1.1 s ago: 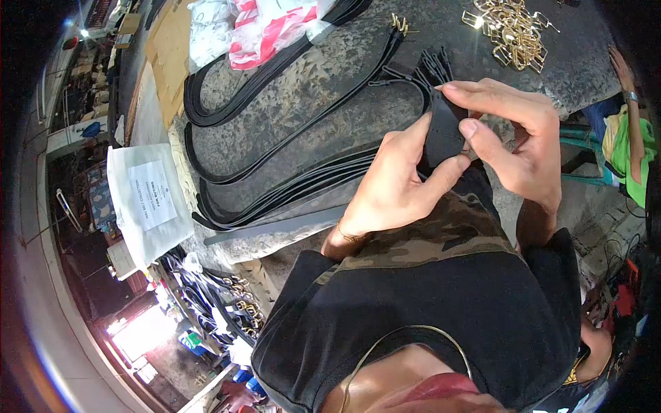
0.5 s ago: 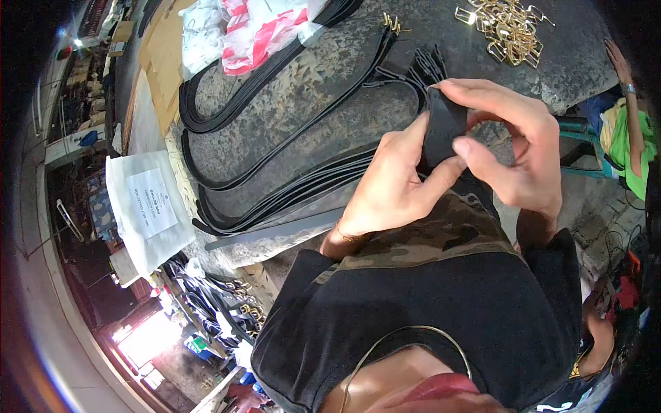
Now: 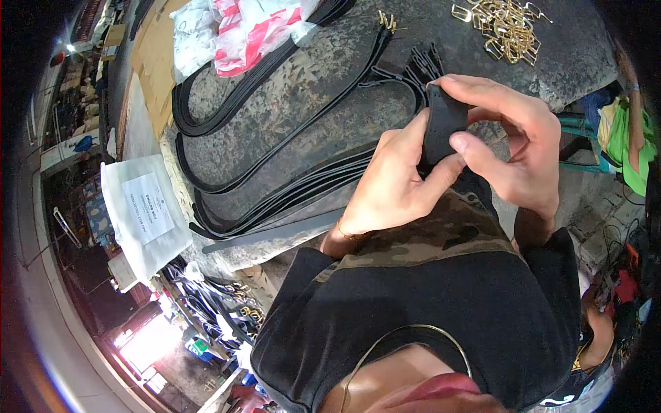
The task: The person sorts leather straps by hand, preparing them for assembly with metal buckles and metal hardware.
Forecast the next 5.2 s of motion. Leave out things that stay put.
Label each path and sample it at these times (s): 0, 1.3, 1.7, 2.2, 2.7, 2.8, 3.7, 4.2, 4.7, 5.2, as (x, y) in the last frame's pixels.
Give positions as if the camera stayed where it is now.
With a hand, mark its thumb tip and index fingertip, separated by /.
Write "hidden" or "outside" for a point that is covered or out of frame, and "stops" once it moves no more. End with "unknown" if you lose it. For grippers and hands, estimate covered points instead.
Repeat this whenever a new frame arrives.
black leather strap: (441, 129) (418, 109) (443, 77) (427, 77) (424, 79) (432, 79) (462, 136) (456, 133) (439, 136) (441, 133)
gold metal buckle: hidden (497, 50) (474, 84) (472, 92) (470, 93) (473, 91) (483, 133) (500, 133) (471, 111) (470, 113)
left hand: (460, 163)/(452, 126) (463, 137)/(437, 124) (471, 89)/(464, 82) (464, 87)/(459, 82) (459, 84)/(450, 70) (464, 88)/(452, 61) (499, 178)/(483, 79) (471, 173)/(470, 76) (458, 161)/(458, 73) (460, 158)/(454, 77)
right hand: (471, 137)/(445, 89) (496, 63)/(492, 54) (479, 91)/(464, 85) (469, 89)/(453, 72) (464, 91)/(454, 84) (467, 88)/(458, 81) (475, 124)/(456, 100) (514, 121)/(485, 98) (477, 109)/(460, 92) (462, 115)/(452, 109)

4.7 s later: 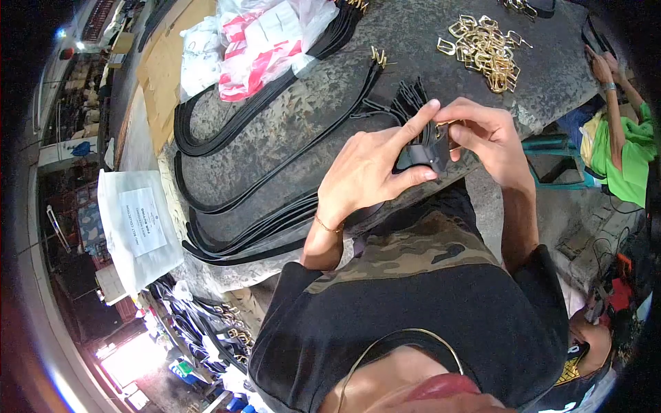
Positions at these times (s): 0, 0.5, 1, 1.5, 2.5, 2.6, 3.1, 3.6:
black leather strap: (417, 157) (420, 156) (411, 123) (404, 117) (424, 141) (424, 143) (430, 148) (423, 150)
gold metal buckle: (445, 134) (446, 137) (435, 132) (418, 148) (435, 162) (435, 163) (440, 163) (456, 163)
left hand: (434, 179)/(433, 102) (437, 177)/(431, 106) (424, 135)/(413, 125) (411, 132)/(402, 96) (436, 160)/(430, 107) (436, 161)/(430, 108) (441, 167)/(432, 114) (419, 169)/(423, 120)
right hand: (450, 132)/(435, 119) (439, 139)/(429, 134) (439, 130)/(427, 114) (422, 147)/(412, 138) (433, 153)/(424, 140) (432, 154)/(423, 142) (434, 158)/(429, 137) (467, 141)/(440, 121)

